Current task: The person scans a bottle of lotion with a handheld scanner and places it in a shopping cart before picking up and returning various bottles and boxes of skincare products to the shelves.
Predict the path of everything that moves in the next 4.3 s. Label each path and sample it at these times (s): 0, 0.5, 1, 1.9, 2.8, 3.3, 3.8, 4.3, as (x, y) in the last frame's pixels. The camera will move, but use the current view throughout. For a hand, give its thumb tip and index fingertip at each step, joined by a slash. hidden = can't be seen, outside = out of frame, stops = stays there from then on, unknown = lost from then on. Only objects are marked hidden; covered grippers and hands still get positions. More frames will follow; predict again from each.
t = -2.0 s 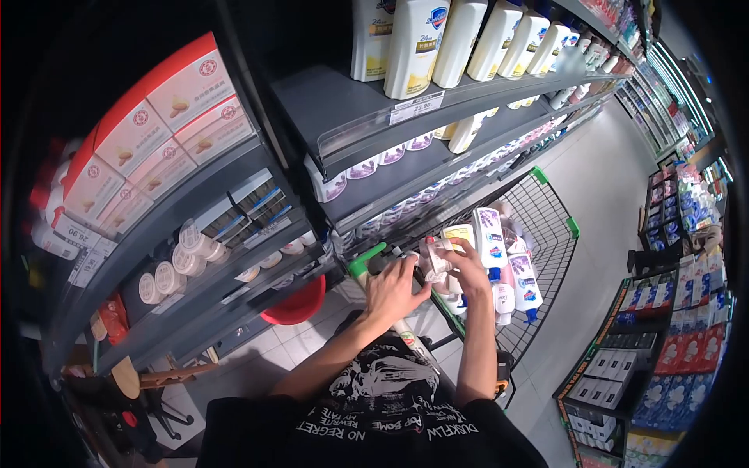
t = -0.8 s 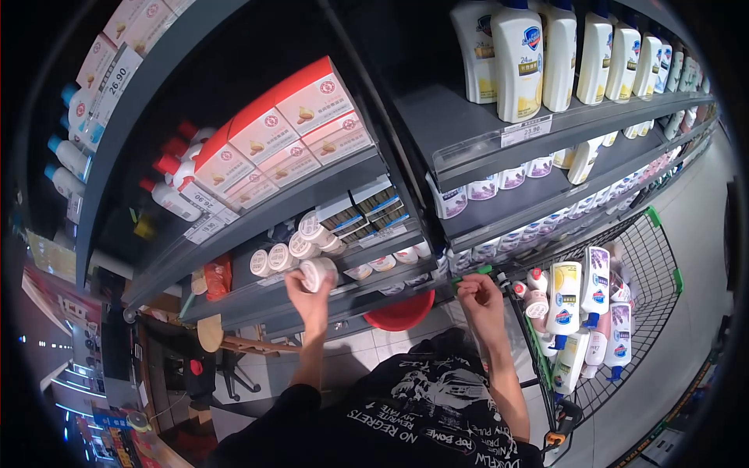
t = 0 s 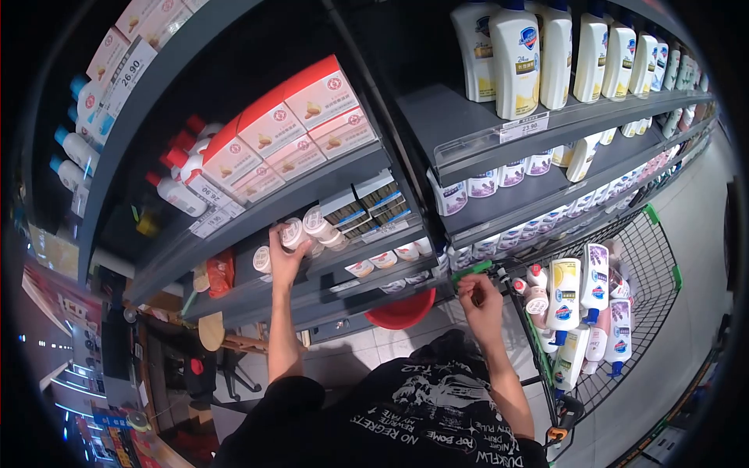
small pink cream jar: (537, 303) (537, 303) (537, 303) (536, 300) (526, 285) (472, 296) (304, 271) (272, 250)
left hand: (310, 242)/(288, 226) (469, 292)/(468, 290) (516, 323)/(517, 317) (517, 322)/(515, 317) (511, 316)/(502, 281) (480, 318)/(470, 276) (328, 273)/(293, 259) (284, 248)/(259, 245)
right hand: (461, 290)/(463, 281) (464, 291)/(465, 280) (557, 287)/(561, 279) (528, 305)/(546, 303) (530, 300)/(541, 272) (476, 317)/(512, 280) (510, 303)/(508, 289) (500, 303)/(498, 292)

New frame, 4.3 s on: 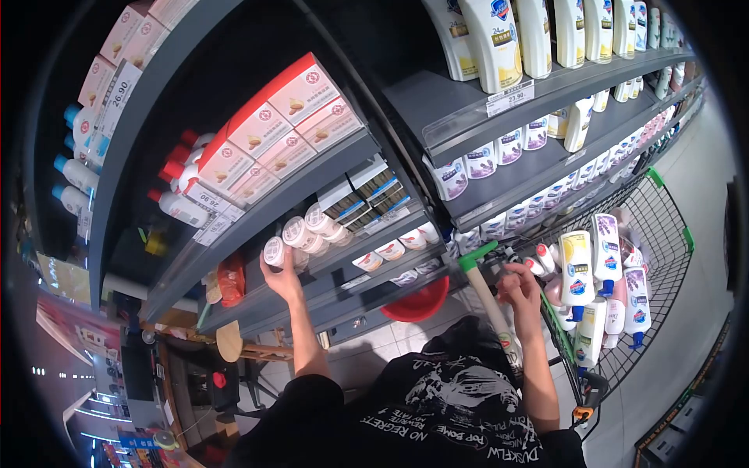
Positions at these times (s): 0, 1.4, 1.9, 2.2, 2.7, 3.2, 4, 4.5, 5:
white body wash bottle with yellow label: (577, 269) (577, 269) (577, 269) (577, 269) (576, 265) (589, 260) (576, 264) stops
left hand: (288, 248)/(264, 248) (524, 301)/(524, 296) (524, 301)/(519, 298) (524, 299)/(519, 294) (523, 299)/(519, 294) (522, 300)/(518, 296) (521, 301)/(520, 295) (521, 299)/(517, 296) (520, 290)/(516, 287)
right hand: (509, 280)/(506, 268) (603, 281)/(604, 276) (573, 315)/(573, 316) (570, 310)/(570, 311) (578, 301)/(576, 314) (601, 279)/(605, 291) (608, 297)/(613, 300) (600, 279)/(601, 281) (626, 262)/(631, 277)

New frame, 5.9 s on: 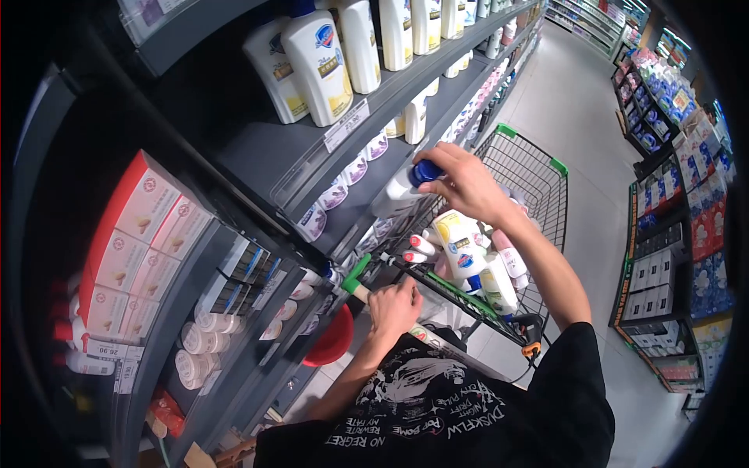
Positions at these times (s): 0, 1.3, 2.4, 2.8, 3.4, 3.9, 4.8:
white body wash bottle with purple label: (401, 191) (323, 223) stops
white body wash bottle with purple label: (532, 239) (532, 239) (531, 231) (507, 204) (366, 165) (353, 194) (352, 189)
wire shopping cart with green trim: (486, 234) (504, 228) (481, 234) (478, 234) (478, 237) (478, 229) (486, 221)
right hand: (424, 190)/(423, 163) (375, 201)/(379, 167) (548, 235)/(557, 237) (526, 192)/(521, 179) (384, 168)/(366, 160) (362, 175)/(347, 175) (417, 241)/(415, 218)

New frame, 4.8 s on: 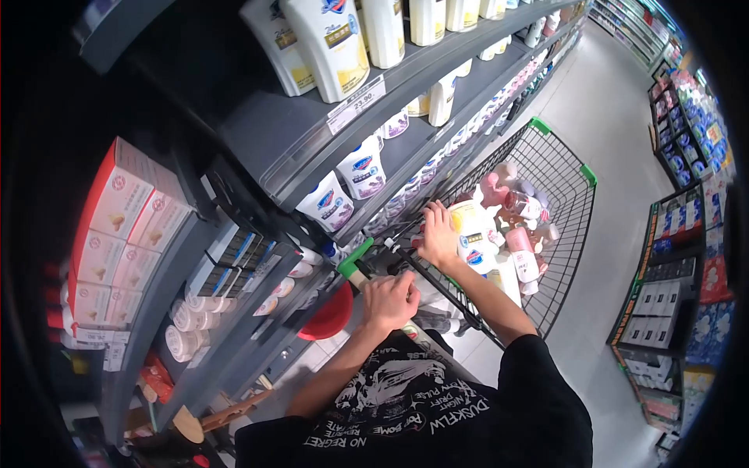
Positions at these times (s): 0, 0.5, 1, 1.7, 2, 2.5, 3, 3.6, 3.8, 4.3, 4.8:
white lotion bottle with red cap: (432, 234) (432, 233) (415, 264) (133, 428) (77, 398) (80, 350) hidden hidden hidden hidden hidden
white lotion bottle with red cap: (422, 247) (422, 247) (422, 247) (422, 247) (422, 247) (422, 247) (422, 247) (422, 242) (421, 233) (424, 241) (441, 240)
wire shopping cart with green trim: (503, 234) (507, 237) (503, 259) (493, 273) (499, 276) (499, 275) (511, 252) (514, 246) (513, 241) (515, 241) (514, 252)
left hand: (413, 284)/(413, 282) (411, 285)/(410, 281) (426, 289)/(385, 248) (127, 422)/(111, 425) unknown
right hand: (426, 234)/(427, 210) (431, 242)/(437, 231) (421, 268)/(431, 249) (356, 308)/(348, 278) (356, 309)/(351, 281) (355, 313)/(350, 288) (357, 309)/(355, 285) (422, 248)/(422, 238) (423, 250)/(413, 233) (413, 244)/(415, 242) (442, 233)/(446, 224)

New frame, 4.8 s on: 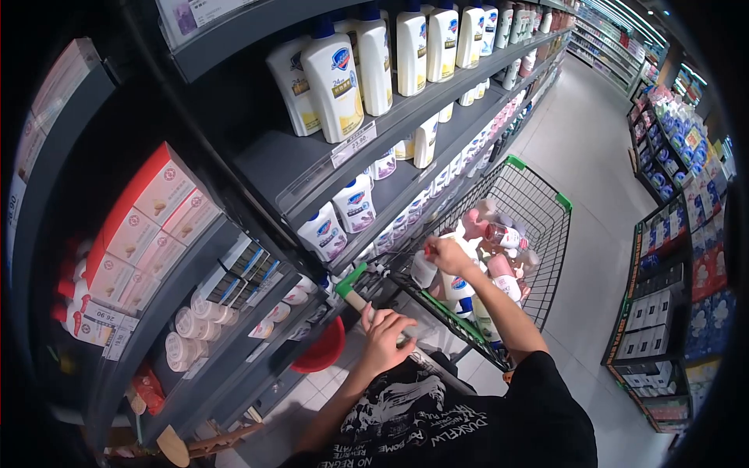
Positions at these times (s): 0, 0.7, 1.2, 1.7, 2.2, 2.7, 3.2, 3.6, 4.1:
white lotion bottle with red cap: (425, 264) (277, 340) (73, 404) (77, 353) hidden hidden hidden hidden hidden
white body wash bottle with yellow label: (456, 281) (456, 281) (456, 281) (456, 281) (456, 281) (456, 281) (455, 264) (454, 264) (467, 250)
wire shopping cart with green trim: (486, 260) (468, 282) (478, 273) (474, 278) (481, 273) (505, 271) (496, 259) (499, 255) (508, 240)
left hand: (417, 339)/(415, 327) (298, 334)/(283, 323) unknown
right hand: (426, 257)/(429, 250) (313, 313)/(321, 278) (342, 320)/(338, 294) (344, 317)/(340, 296) (349, 321)/(342, 297) (407, 322)/(407, 309) (466, 295)/(477, 295) (463, 303)/(472, 300) (489, 296)/(492, 295)

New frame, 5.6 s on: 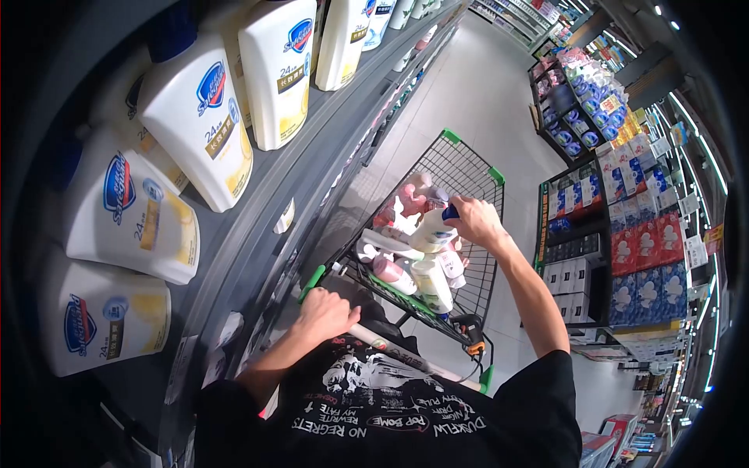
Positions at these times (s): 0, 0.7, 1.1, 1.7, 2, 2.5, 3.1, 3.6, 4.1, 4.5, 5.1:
white body wash bottle with yellow label: (434, 230) (367, 155) (342, 155) (318, 169) (311, 171) stops
white body wash bottle with yellow label: (432, 284) (432, 284) (432, 284) (432, 284) (432, 284) (432, 284) (403, 235) (398, 222) (376, 210) (379, 211) (369, 184)
wire shopping cart with green trim: (427, 240) (442, 208) (441, 189) (427, 162) (425, 156) (436, 155) (435, 162) (436, 159) (436, 157) (435, 150) (436, 147)
left hand: (358, 310)/(334, 314) (371, 276)/(352, 285) (379, 265)/(362, 276) (378, 251)/(367, 261) (365, 238)/(358, 242) (364, 219)/(357, 225) stops
right hand: (448, 225)/(457, 207) (401, 146)/(398, 135) (373, 144)/(372, 136) (337, 148)/(331, 142) (314, 132)/(297, 123) (391, 135)/(393, 112) (442, 233)/(444, 226) (441, 214)/(441, 199) (424, 204)/(425, 188) (430, 203)/(425, 187) (408, 158)/(400, 148)

